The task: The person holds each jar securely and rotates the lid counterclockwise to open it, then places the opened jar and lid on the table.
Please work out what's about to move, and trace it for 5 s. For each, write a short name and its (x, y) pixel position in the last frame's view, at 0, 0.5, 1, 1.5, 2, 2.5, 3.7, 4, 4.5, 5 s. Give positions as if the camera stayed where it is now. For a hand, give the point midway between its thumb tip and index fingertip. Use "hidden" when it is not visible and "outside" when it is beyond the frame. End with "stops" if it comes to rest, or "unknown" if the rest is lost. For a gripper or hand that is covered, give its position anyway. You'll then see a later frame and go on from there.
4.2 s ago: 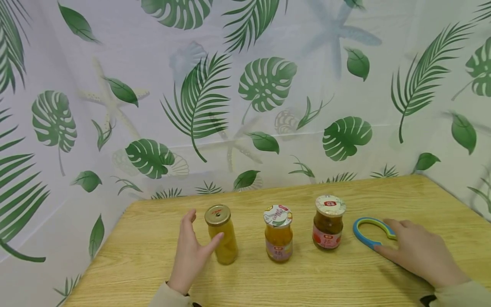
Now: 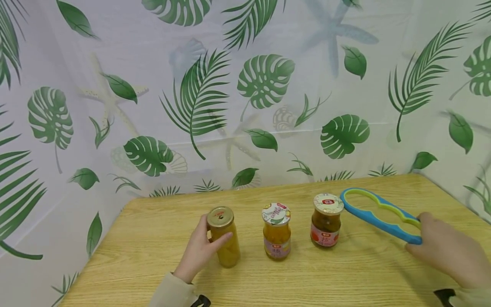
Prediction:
tall glass jar of yellow fruit: (226, 241) (232, 244) (242, 250) (254, 258) (259, 265) stops
gold metal jar lid: (220, 216) (226, 220) (237, 225) (251, 232) (256, 234) stops
blue and green jar opener: (385, 216) (394, 210) (366, 212) (323, 222) (283, 231) (268, 234) (257, 235) stops
left hand: (235, 216) (241, 219) (251, 225) (263, 231) (269, 234) (269, 235) (269, 236) (270, 236) (270, 236) (271, 241)
right hand: (410, 231) (419, 222) (392, 225) (349, 231) (313, 234) (300, 236) (285, 234) stops

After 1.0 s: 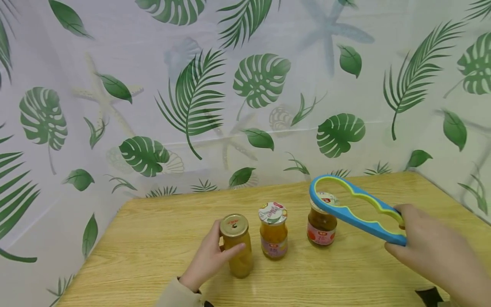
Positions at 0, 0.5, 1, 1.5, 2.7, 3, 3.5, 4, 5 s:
tall glass jar of yellow fruit: (239, 250) (250, 258) (256, 264) stops
gold metal jar lid: (234, 225) (247, 231) (253, 234) stops
blue and green jar opener: (362, 211) (320, 221) (279, 230) (264, 233) (253, 234) stops
left hand: (248, 224) (260, 231) (266, 234) (266, 234) (266, 235) (267, 235) (267, 236) (268, 241) (269, 241)
right hand: (387, 223) (345, 229) (309, 233) (296, 235) (282, 233) (280, 234) (279, 232) (280, 231) (288, 232)

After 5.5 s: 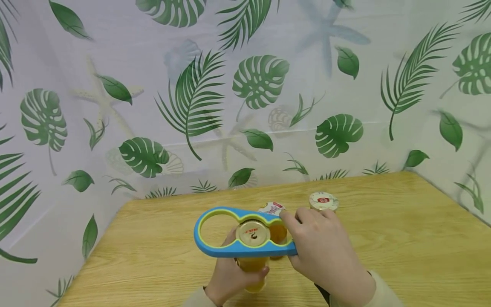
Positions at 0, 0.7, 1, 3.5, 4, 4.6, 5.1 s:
tall glass jar of yellow fruit: (254, 265) (251, 268) (252, 269) (257, 296) (262, 300) (253, 287) (255, 280)
gold metal jar lid: (253, 234) (253, 236) (255, 237) (260, 268) (260, 267) (257, 247) (256, 241)
blue and green jar opener: (252, 234) (250, 236) (252, 237) (255, 273) (254, 272) (252, 249) (252, 242)
left hand: (268, 239) (267, 243) (268, 244) (264, 277) (266, 277) (275, 269) (272, 257)
right hand: (294, 226) (297, 232) (297, 231) (296, 242) (288, 243) (289, 236) (291, 230)

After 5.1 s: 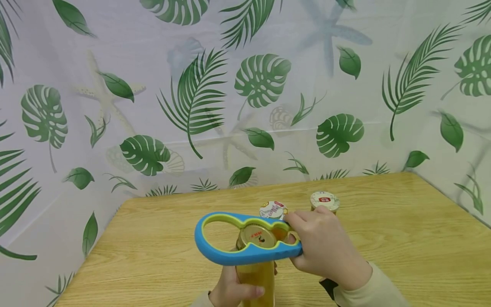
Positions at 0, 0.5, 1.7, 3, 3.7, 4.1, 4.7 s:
tall glass jar of yellow fruit: (257, 276) (256, 268) (220, 252) stops
gold metal jar lid: (258, 238) (260, 230) (262, 227) stops
blue and green jar opener: (254, 239) (256, 230) (258, 227) (259, 224) stops
left hand: (274, 254) (273, 250) (238, 222) (236, 223) stops

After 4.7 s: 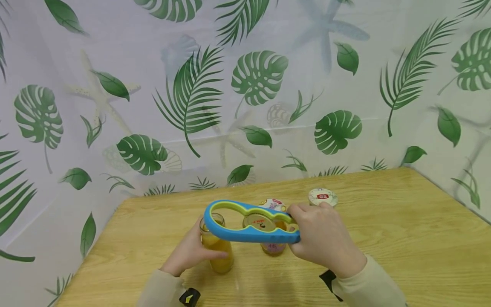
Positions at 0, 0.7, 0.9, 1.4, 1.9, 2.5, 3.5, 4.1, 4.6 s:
tall glass jar of yellow fruit: (219, 248) (212, 242) (211, 241) (210, 237) (208, 225) stops
gold metal jar lid: (259, 223) (257, 225) (257, 225) (256, 226) (238, 250) (218, 277) (217, 277) (217, 283) (228, 279)
blue and green jar opener: (256, 223) (254, 224) (254, 224) (253, 226) (237, 248) (214, 270) (219, 276) (218, 282) (215, 282)
left hand: (232, 224) (222, 219) (219, 218) (216, 214) (211, 217) (202, 225) (207, 227) stops
right hand: (297, 221) (296, 221) (296, 222) (294, 225) (278, 243) (256, 261) (244, 266) (243, 268) (241, 270)

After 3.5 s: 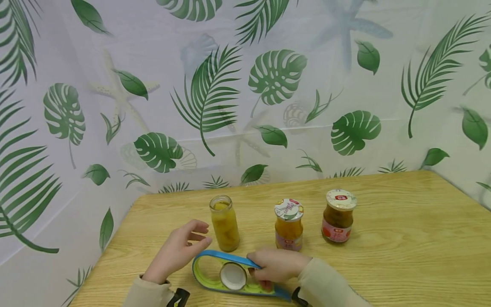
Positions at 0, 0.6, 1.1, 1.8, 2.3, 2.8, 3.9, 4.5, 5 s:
gold metal jar lid: (233, 275) (234, 282) (245, 280) stops
blue and green jar opener: (235, 275) (234, 280) (231, 280) (254, 255) (292, 223) (325, 194) (319, 202) (307, 224) (306, 235)
orange jam jar with patterned lid: (288, 227) (288, 227) (288, 227) (288, 227) (288, 227) (288, 227) (289, 246) (284, 251) (284, 253)
left hand: (223, 226) (224, 227) (223, 226) (215, 218) (246, 232) (283, 214) (297, 229) (297, 236) (297, 239)
right hand: (260, 266) (259, 268) (257, 270) (277, 252) (316, 230) (341, 208) (336, 206) (332, 223) (331, 228)

